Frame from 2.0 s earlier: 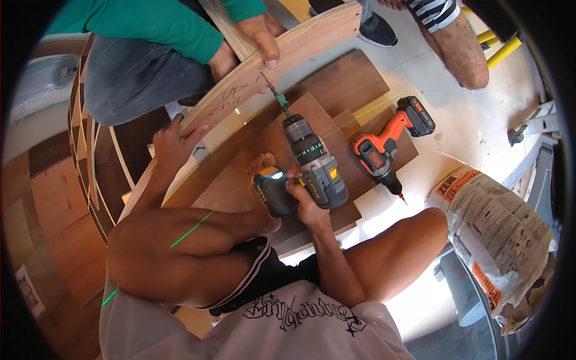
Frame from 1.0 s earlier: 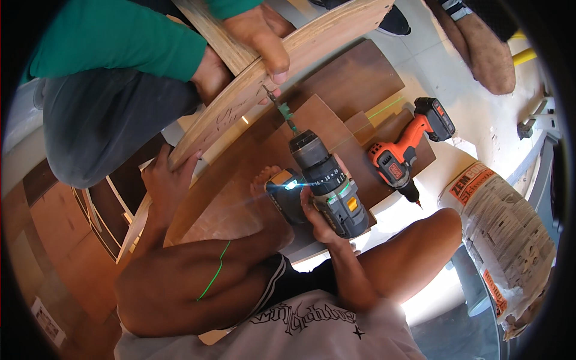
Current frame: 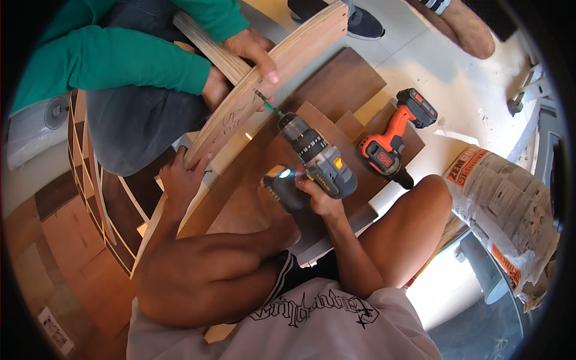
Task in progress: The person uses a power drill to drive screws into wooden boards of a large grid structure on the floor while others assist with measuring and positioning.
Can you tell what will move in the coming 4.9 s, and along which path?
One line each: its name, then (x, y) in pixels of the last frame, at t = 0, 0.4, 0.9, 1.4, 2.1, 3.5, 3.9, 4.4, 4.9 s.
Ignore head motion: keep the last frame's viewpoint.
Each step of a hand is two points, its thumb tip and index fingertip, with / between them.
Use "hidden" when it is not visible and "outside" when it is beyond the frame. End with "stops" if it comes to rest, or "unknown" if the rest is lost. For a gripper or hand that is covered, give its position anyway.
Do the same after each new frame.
gray and yellow Lotus cordless drill: (317, 160) (310, 154) (352, 179) (354, 190) (357, 194) (357, 193) (366, 188) (376, 202) (377, 213)
left hand: (209, 156)/(186, 147) (205, 151)/(184, 142) (247, 161)/(239, 162) (212, 174)/(209, 169) (212, 175)/(211, 170) (302, 162)/(284, 154) (302, 165)/(284, 156) (307, 166)/(287, 156) (309, 167)/(288, 157)
right hand: (302, 181)/(300, 168) (295, 179)/(295, 145) (335, 196)/(339, 175) (338, 216)/(348, 186) (347, 221)/(345, 202) (344, 205)/(373, 172) (350, 199)/(380, 170) (355, 208)/(354, 203) (356, 216)/(355, 209)

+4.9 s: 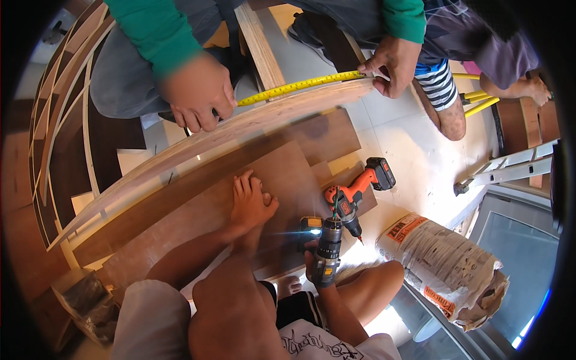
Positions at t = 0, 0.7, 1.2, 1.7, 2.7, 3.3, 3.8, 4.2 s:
gray and yellow Lotus cordless drill: (328, 252) (325, 256) (323, 263) (326, 264) stops
left hand: (274, 198)/(259, 183) (275, 201)/(260, 185) (278, 206)/(262, 189) (277, 207)/(263, 191) stops

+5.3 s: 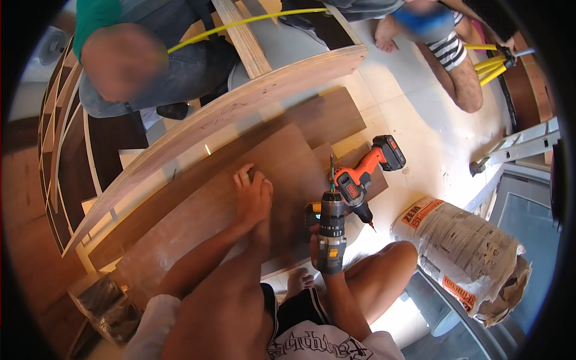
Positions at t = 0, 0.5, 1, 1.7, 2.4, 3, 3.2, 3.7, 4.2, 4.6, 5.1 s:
gray and yellow Lotus cordless drill: (331, 234) (325, 218) (328, 210) (315, 208) (309, 193) (305, 191) (303, 190) (305, 194) (310, 187) stops
small dark screw: hidden hidden (263, 125) (260, 118) (265, 104) (267, 98) (266, 96) (267, 100) (275, 104) stops
left hand: (268, 182)/(262, 179) (269, 174)/(270, 171) (262, 130)/(268, 127) (261, 121)/(262, 120) (268, 107)/(268, 107) (270, 102)/(268, 102) (268, 103)/(268, 102) (267, 109)/(268, 107) (275, 101)/(281, 101) (279, 105)/(283, 104) (278, 106)/(281, 105)
right hand: (315, 236)/(317, 227) (316, 227)/(336, 202) (311, 233)/(314, 207) (304, 230)/(316, 193) (294, 213)/(295, 190) (286, 209)/(289, 186) (285, 209)/(287, 188) (285, 213)/(286, 190) (290, 207)/(287, 189) (292, 210)/(289, 193) (290, 209)/(285, 190)

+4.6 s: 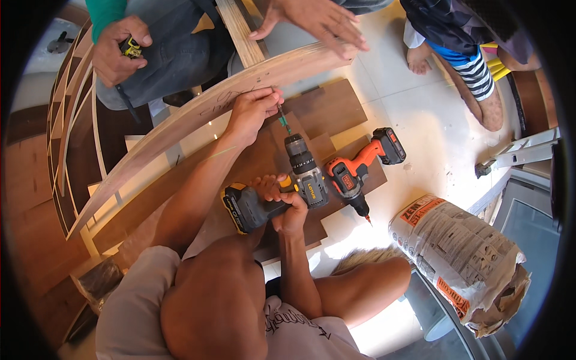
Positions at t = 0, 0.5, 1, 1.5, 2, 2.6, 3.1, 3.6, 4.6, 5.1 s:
left hand: (276, 94)/(280, 93) (275, 95)/(279, 94) (275, 95)/(279, 95) (274, 95)/(278, 95) (273, 94)/(278, 95) (272, 97)/(281, 102) (273, 98)/(282, 103) (273, 99)/(282, 103) (232, 95)/(236, 79) (232, 98)/(236, 79)

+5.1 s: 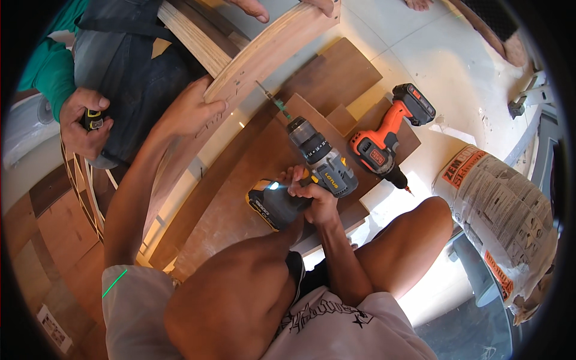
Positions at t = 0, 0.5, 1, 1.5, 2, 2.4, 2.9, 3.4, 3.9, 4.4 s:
gray and yellow Lotus cordless drill: (321, 164) (323, 164) (324, 162) (319, 166) (319, 167) (314, 161) (307, 154) (312, 146) (312, 150) (312, 154)
right hand: (303, 191)/(298, 176) (301, 193)/(297, 176) (304, 192)/(299, 176) (297, 193)/(294, 178) (296, 193)/(293, 180) (291, 189)/(289, 176) (289, 183)/(286, 169) (295, 173)/(293, 156) (291, 177)/(290, 161) (292, 181)/(294, 158)

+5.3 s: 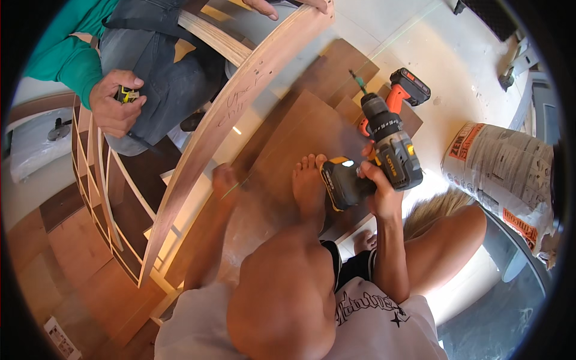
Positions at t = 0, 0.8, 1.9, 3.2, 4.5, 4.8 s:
gray and yellow Lotus cordless drill: (389, 146) (361, 145) (361, 147) (363, 156) (353, 172) (347, 172)
left hand: (230, 170)/(225, 165) (227, 173)/(221, 173) (201, 164)/(198, 164) (274, 136)/(273, 123) (269, 107)/(274, 102) (271, 101)/(278, 96)
right hand: (363, 165)/(370, 148) (347, 166)/(350, 151) (347, 168)/(359, 137) (351, 177)/(348, 158) (343, 194)/(337, 169) (331, 196)/(332, 170)

